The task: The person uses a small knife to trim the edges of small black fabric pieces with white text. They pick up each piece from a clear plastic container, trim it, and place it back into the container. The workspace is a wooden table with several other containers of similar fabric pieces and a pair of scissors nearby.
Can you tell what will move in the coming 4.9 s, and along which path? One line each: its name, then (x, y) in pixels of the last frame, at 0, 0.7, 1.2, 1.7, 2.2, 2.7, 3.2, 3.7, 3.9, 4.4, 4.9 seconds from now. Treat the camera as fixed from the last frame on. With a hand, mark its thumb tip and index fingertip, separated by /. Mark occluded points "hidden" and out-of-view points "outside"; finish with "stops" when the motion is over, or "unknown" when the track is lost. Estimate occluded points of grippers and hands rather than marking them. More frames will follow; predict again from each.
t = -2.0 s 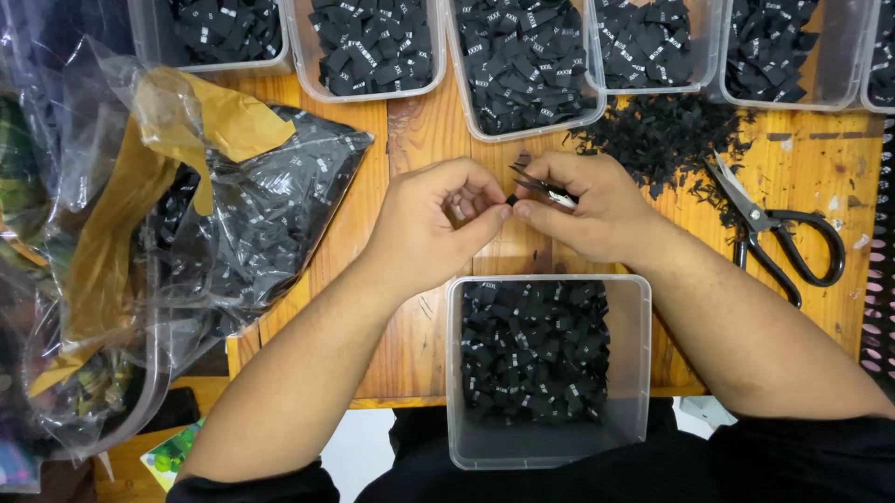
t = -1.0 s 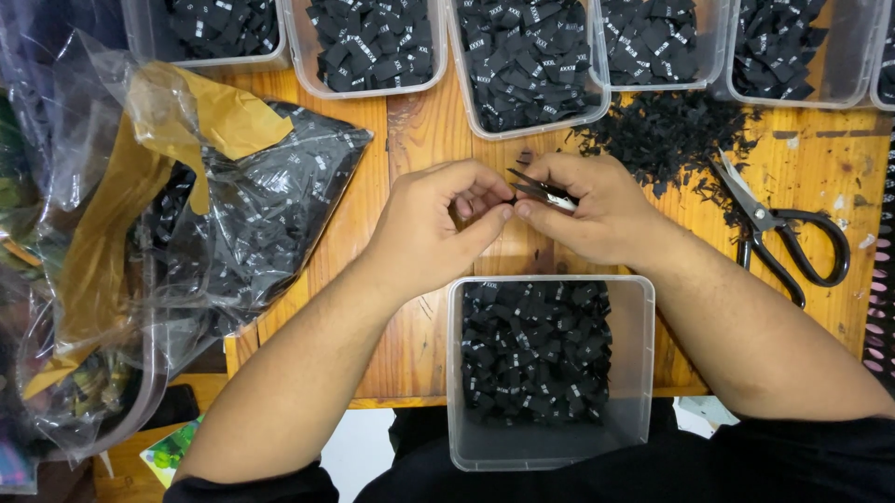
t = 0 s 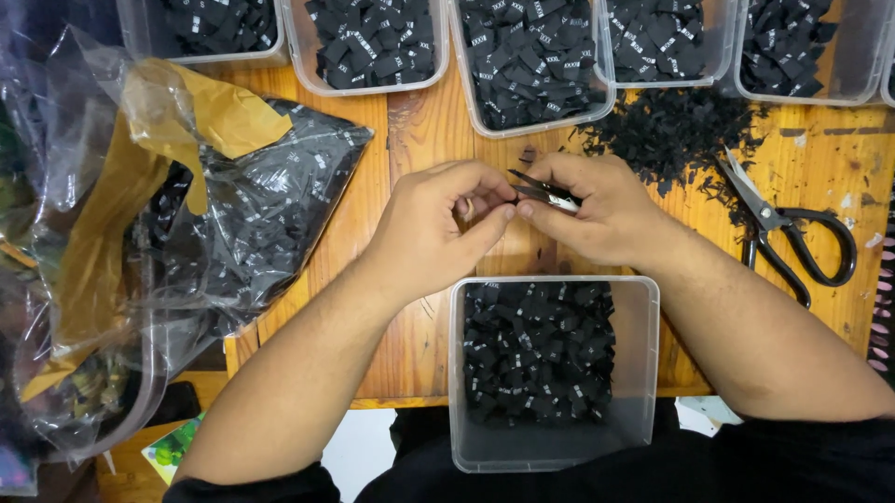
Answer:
small black thread snips: (548, 191) (548, 195) (549, 196) (549, 196) (548, 197) (547, 197) (548, 195) (551, 194) (553, 191) (564, 174) (561, 180)
left hand: (505, 209)/(511, 197) (507, 208)/(511, 197) (505, 209)/(511, 197) (506, 209)/(509, 197) (506, 209)/(509, 200) (504, 208)/(507, 199) (503, 208)/(506, 199) (502, 206)/(505, 194) (504, 206)/(507, 193) (497, 198)/(502, 181) (505, 201)/(508, 182)

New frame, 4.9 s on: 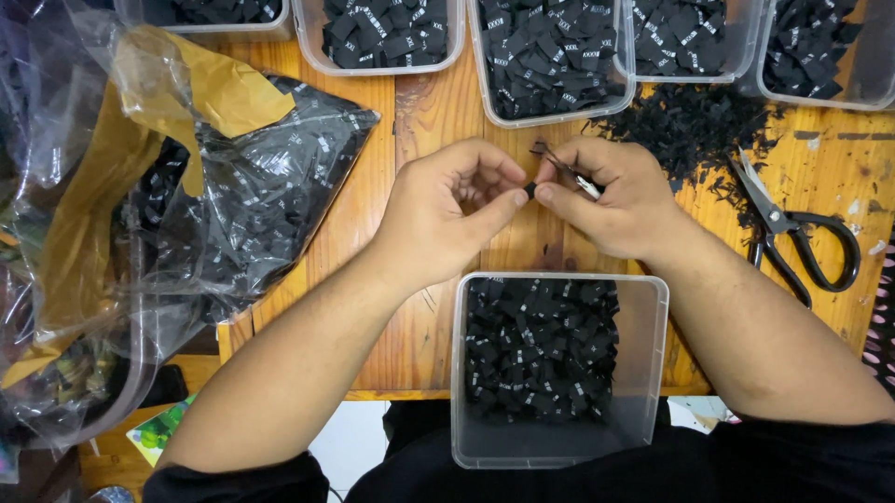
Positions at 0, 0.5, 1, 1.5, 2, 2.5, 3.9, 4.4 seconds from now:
small black thread snips: (573, 175) (576, 167) (570, 175) (569, 178) (570, 177) (568, 179) (560, 188) (559, 189)
left hand: (516, 194)/(520, 174) (506, 179)/(519, 168) (521, 191)/(524, 175) (520, 189)/(521, 181) (521, 193)/(522, 182) (521, 193)/(524, 182) (516, 202)/(525, 189) (514, 201)/(526, 190)

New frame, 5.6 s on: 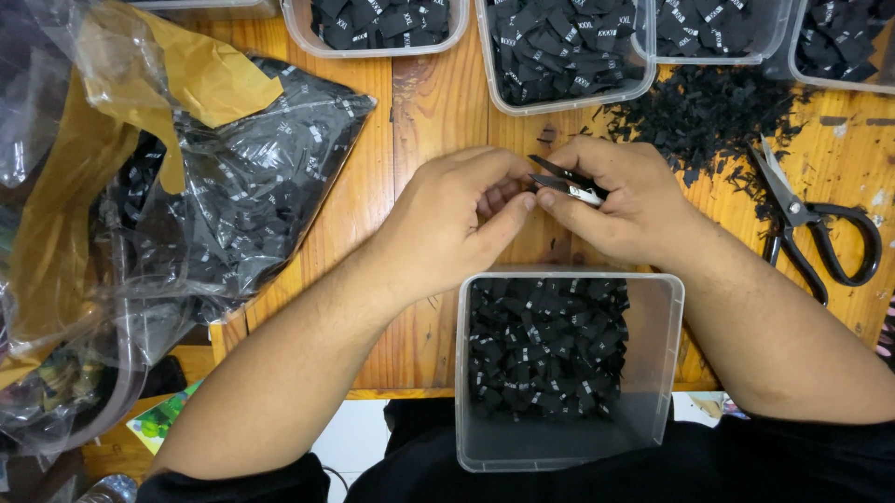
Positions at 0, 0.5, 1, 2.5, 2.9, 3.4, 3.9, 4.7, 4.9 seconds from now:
small black thread snips: (569, 182) (569, 182) (568, 182) (573, 180) (591, 158) (586, 165) (591, 151) (592, 163) (580, 173)
left hand: (523, 196)/(535, 184) (524, 195)/(536, 182) (524, 196)/(535, 184) (523, 194)/(529, 192) (520, 193)/(527, 197) (523, 186)/(538, 201) (519, 184)/(530, 176) (299, 90)/(316, 166) (536, 295)/(544, 293)
right hand: (545, 183)/(546, 180) (543, 182)/(545, 182) (545, 187)/(545, 181) (544, 188)/(544, 180) (560, 166)/(547, 158) (547, 182)/(545, 172) (559, 166)/(559, 153) (562, 177)/(551, 152) (553, 173)/(546, 166)

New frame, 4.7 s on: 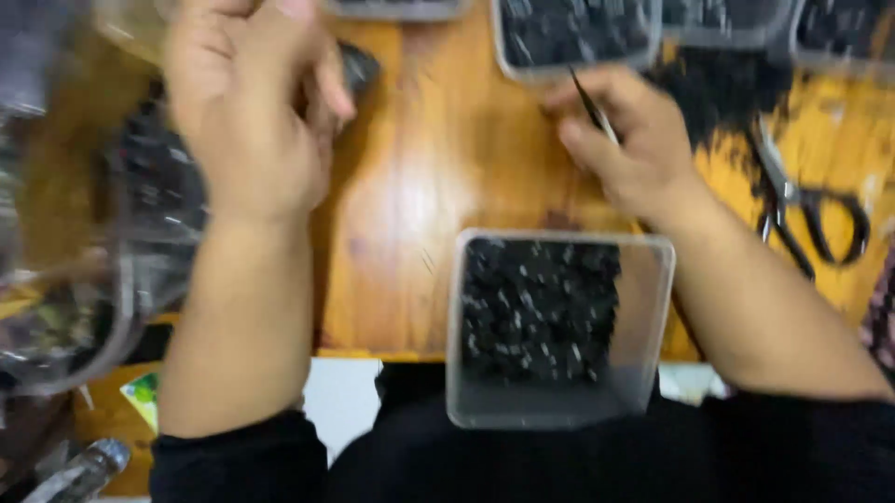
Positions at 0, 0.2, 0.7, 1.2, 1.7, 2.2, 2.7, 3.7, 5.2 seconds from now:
small black thread snips: (596, 110) (582, 119) (584, 120) (579, 113) (575, 112) (600, 112) (667, 161) (669, 150) (614, 139)
black fabric size label: hidden hidden hidden hidden hidden hidden (611, 202) (611, 175) (604, 116)
left hand: (304, 3)/(320, 87) (526, 215)/(534, 213) (538, 255)/(544, 268) (519, 278)/(559, 261) (554, 268)/(564, 267) (637, 276)/(632, 268) (621, 231)/(609, 188) (611, 193)/(612, 149) (596, 123)/(597, 111)
right hand: (565, 124)/(556, 102) (555, 119)/(549, 113) (550, 122)/(543, 115) (549, 113)/(541, 110) (552, 116)/(542, 120) (565, 110)/(557, 99) (625, 181)/(601, 186) (616, 177)/(606, 169) (619, 149)/(600, 154)

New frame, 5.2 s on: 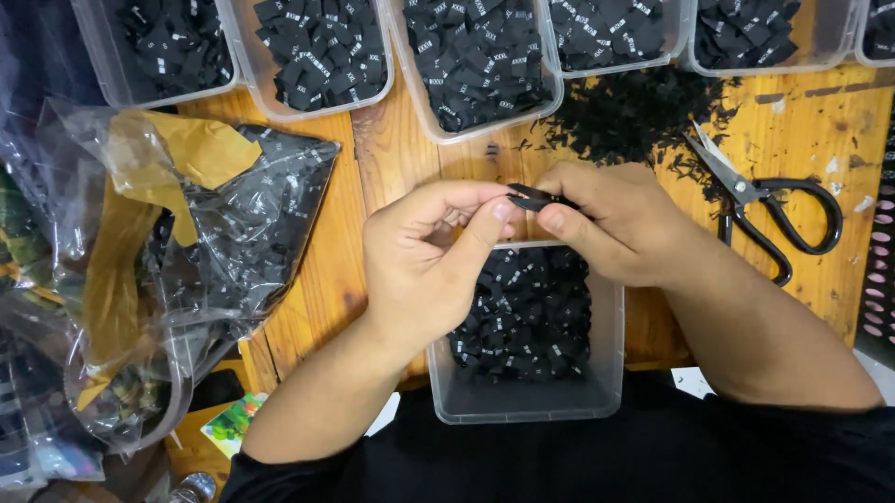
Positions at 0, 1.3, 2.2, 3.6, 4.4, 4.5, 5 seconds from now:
small black thread snips: (545, 200) (546, 209) (545, 214) (547, 219) (587, 193) (587, 196) (605, 169)
black fabric size label: (513, 200) (517, 210) (517, 213) (518, 219) (527, 214) (529, 217) (532, 210)
left hand: (506, 208)/(508, 196) (513, 216)/(515, 203) (514, 222)/(515, 207) (516, 225)/(518, 213) (523, 226)/(524, 184) (522, 228)/(521, 175) (474, 215)/(507, 170)
right hand: (548, 212)/(538, 212) (546, 219)/(538, 221) (544, 226)/(536, 223) (546, 234)/(541, 226) (544, 217)/(541, 203) (541, 220)/(541, 209) (553, 187)/(557, 193)

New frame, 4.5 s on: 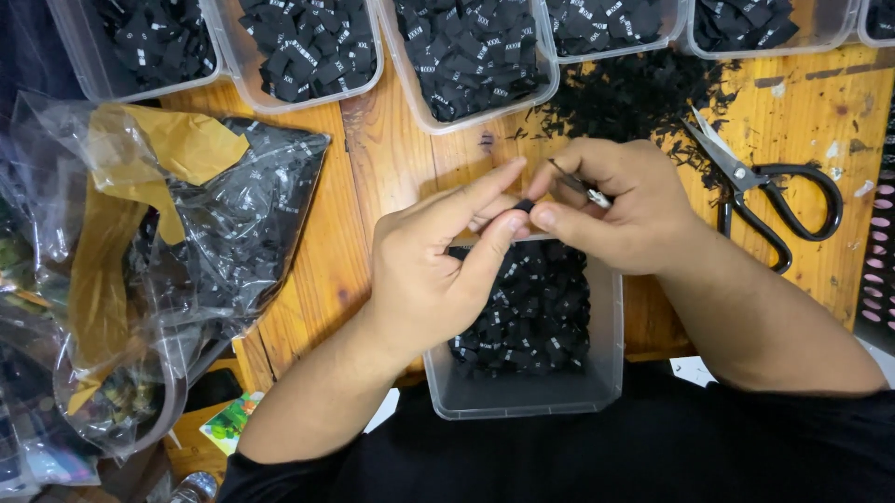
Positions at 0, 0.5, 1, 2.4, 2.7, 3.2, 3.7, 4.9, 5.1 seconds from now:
small black thread snips: (582, 184) (600, 157) (585, 156) (586, 196) (583, 184) (572, 189) (573, 186) (548, 200) (546, 203)
black fabric size label: (523, 207) (527, 200) (527, 205) (521, 216) (508, 209) (509, 210) (497, 200) stops
left hand: (516, 218)/(514, 163) (466, 206)/(499, 159) (514, 218)/(530, 204) (515, 220)/(508, 171) (517, 216)/(500, 177) (521, 218)/(516, 182) (506, 207)/(502, 173) (488, 197)/(492, 199) (484, 197)/(492, 200)
right hand: (535, 210)/(535, 199) (547, 176)/(551, 183) (537, 183)/(540, 186) (531, 213)/(526, 202) (537, 207)/(535, 195) (534, 211)/(538, 206) (546, 207)/(531, 187) (529, 216)/(513, 199) (529, 221)/(515, 195)

